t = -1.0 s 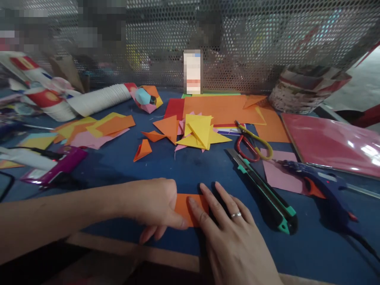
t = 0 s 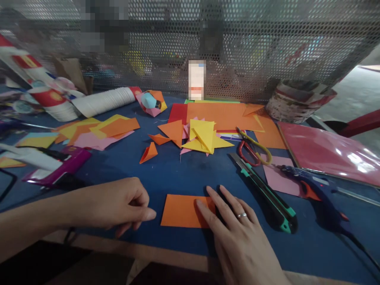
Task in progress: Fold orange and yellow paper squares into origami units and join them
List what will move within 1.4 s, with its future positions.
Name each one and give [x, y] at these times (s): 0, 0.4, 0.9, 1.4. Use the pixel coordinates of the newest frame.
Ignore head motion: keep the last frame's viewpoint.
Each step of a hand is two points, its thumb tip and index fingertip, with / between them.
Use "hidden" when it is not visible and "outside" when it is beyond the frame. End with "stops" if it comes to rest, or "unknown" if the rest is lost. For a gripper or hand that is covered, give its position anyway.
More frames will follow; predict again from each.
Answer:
folded orange paper square: [189, 211] [185, 212] [174, 209] [177, 217]
left hand: [155, 215]/[131, 230] [164, 191]/[164, 197] [163, 190]/[168, 183] [177, 237]/[190, 195]
right hand: [219, 229]/[198, 201] [184, 216]/[188, 192] [190, 204]/[180, 215] [188, 213]/[186, 231]

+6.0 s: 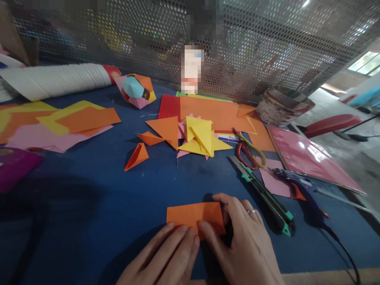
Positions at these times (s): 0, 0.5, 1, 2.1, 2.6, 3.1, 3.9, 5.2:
folded orange paper square: [195, 219] [195, 220] [197, 221] [198, 222] [198, 221] [198, 221] [196, 224] [190, 229]
right hand: [208, 217]/[214, 200] [219, 226]/[224, 191] [235, 225]/[224, 197] [226, 254]/[200, 235] [219, 257]/[199, 236] [221, 258]/[198, 237] [214, 269]/[197, 236] [196, 235]/[189, 203]

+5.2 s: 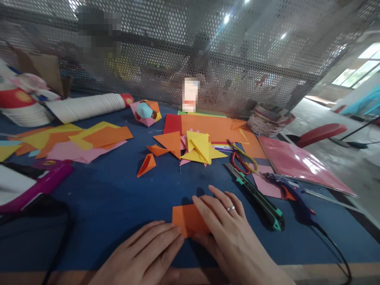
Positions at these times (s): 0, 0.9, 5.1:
folded orange paper square: [191, 220] [195, 218] [200, 218]
left hand: [176, 261]/[185, 241] [166, 236]/[174, 206] unknown
right hand: [196, 226]/[190, 200] [200, 230]/[196, 201] [210, 234]/[214, 215]

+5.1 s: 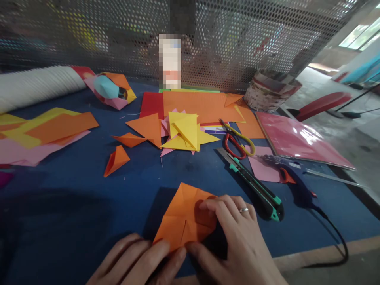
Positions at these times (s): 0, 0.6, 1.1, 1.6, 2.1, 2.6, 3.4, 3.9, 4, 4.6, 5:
folded orange paper square: [186, 219] [186, 221] [189, 217] [174, 228] [178, 222] [179, 219] [182, 213] [177, 216] stops
right hand: [199, 236]/[202, 215] [217, 223]/[206, 219] [221, 228]/[199, 220] [202, 275]/[185, 259] [203, 267]/[186, 266] [202, 261]/[187, 265] [199, 255]/[180, 239] [199, 255]/[180, 236] [197, 255]/[179, 236] [196, 236]/[179, 219] [189, 220]/[188, 226]

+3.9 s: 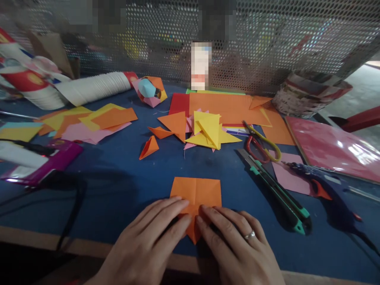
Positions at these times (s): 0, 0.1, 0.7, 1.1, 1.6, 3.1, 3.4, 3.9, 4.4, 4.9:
left hand: [167, 229]/[192, 219] [167, 230]/[192, 218] [172, 239]/[194, 225] [175, 248]/[194, 229] [182, 255]/[193, 235] [187, 257]/[196, 237] [189, 271]/[198, 240] [180, 258]/[197, 240] [184, 269]/[198, 238] outside/[196, 238]
right hand: [214, 241]/[196, 222] [213, 240]/[196, 221] [213, 224]/[197, 207] [206, 210]/[205, 215] [209, 206]/[205, 213] [208, 205]/[206, 212] [206, 206]/[204, 210] [214, 214]/[211, 204] [224, 203]/[216, 202] [205, 246]/[192, 235]

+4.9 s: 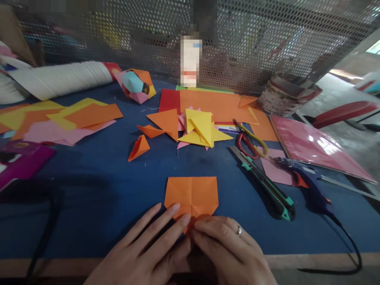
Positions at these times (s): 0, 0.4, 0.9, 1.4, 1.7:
left hand: outside/[194, 236] [179, 278]/[192, 230] [178, 278]/[194, 232] outside/[197, 236] outside/[183, 229]
right hand: [206, 244]/[192, 234] [208, 239]/[192, 234] [199, 249]/[185, 229] [216, 244]/[191, 233] [216, 255]/[194, 239]

